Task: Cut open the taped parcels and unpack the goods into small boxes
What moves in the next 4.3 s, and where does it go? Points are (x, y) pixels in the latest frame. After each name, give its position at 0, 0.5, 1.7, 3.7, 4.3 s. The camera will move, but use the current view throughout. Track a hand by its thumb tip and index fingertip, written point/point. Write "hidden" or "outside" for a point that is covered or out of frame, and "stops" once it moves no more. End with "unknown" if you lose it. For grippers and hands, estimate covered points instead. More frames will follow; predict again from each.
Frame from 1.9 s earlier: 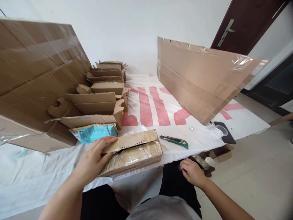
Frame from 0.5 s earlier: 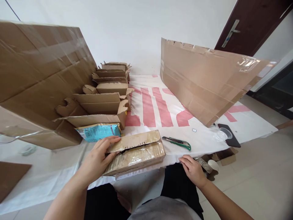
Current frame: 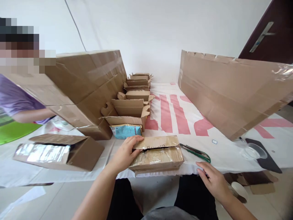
small cardboard parcel with torn flaps: (157, 154) (154, 157) (157, 160) (162, 158) (159, 163)
small green and white carton: hidden hidden (150, 162) (149, 160) (151, 139)
left hand: (139, 148)/(143, 140) (131, 143)/(132, 146) (142, 169)/(137, 145) (139, 176)/(140, 148) (147, 159)/(145, 128)
right hand: (199, 169)/(196, 164) (166, 167)/(165, 149) (177, 158)/(178, 152) (146, 165)/(155, 160) (160, 147)/(156, 133)

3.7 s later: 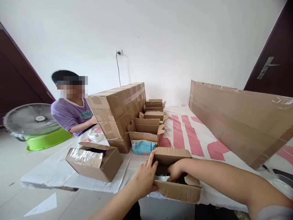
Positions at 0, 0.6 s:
small green and white carton: (163, 177) (169, 153)
left hand: (155, 191)/(157, 163) (165, 172)/(163, 143)
right hand: (161, 181)/(169, 178) (176, 161)/(173, 149)

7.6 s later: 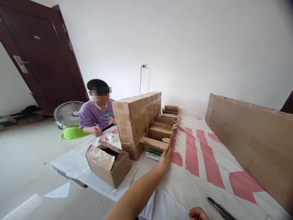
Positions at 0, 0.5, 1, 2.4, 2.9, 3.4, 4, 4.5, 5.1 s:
small cardboard parcel with shiny tape: (108, 164) (108, 164) (109, 164) (167, 184) (181, 196) stops
green utility knife: (222, 211) (222, 211) (222, 211) (222, 211) (226, 213) (181, 169) (190, 177) (226, 183) (233, 207)
left hand: (175, 162)/(176, 157) (125, 194)/(127, 193) (96, 153)/(98, 155) (149, 174)/(151, 165) (162, 184)/(163, 171) (162, 184)/(160, 167) (162, 184)/(161, 168) (161, 183)/(161, 169) (162, 184)/(163, 174)

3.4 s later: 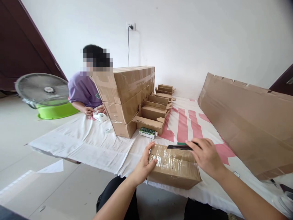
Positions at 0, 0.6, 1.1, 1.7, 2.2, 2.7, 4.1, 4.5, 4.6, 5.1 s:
green utility knife: (185, 146) (195, 154) (222, 156) (221, 172) (232, 173) stops
left hand: (156, 157)/(154, 143) (156, 158)/(155, 145) (156, 157)/(155, 145) (157, 157)/(157, 149) stops
right hand: (193, 147)/(187, 143) (201, 150)/(189, 151) (233, 157)/(216, 154) (213, 170)/(208, 167) (196, 166)/(197, 164) (196, 161)/(197, 165) (195, 162)/(196, 169) (207, 160)/(207, 164) (210, 170)/(211, 173) (222, 208)/(218, 208)

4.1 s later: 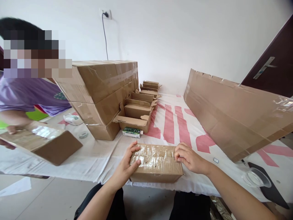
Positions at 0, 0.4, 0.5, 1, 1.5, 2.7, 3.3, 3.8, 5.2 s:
right hand: (177, 157)/(178, 163) (188, 152)/(189, 156) (192, 161)/(193, 164) (203, 193)/(200, 194) (201, 188)/(200, 182) (169, 158)/(168, 160) (149, 159)/(151, 161) (154, 158)/(147, 157) (151, 193)/(151, 194)

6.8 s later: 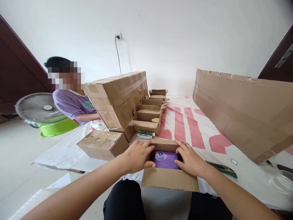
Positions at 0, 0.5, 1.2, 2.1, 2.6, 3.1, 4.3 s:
small cardboard parcel with shiny tape: (168, 165) (170, 163) (168, 162) (167, 161) (164, 170) hidden (156, 171)
purple soft pack: (166, 160) (166, 160) (169, 160) (167, 161) (166, 168) (167, 172) (168, 176)
left hand: (156, 167)/(155, 151) (160, 176)/(156, 150) (165, 167)/(170, 153) (173, 161)/(167, 157) (166, 162)/(167, 160) (169, 165)/(167, 166) (161, 185)/(167, 168)
right hand: (176, 161)/(176, 156) (198, 154)/(197, 152) (189, 170)/(186, 165) (188, 171)/(185, 164) (188, 171)/(185, 170) unknown

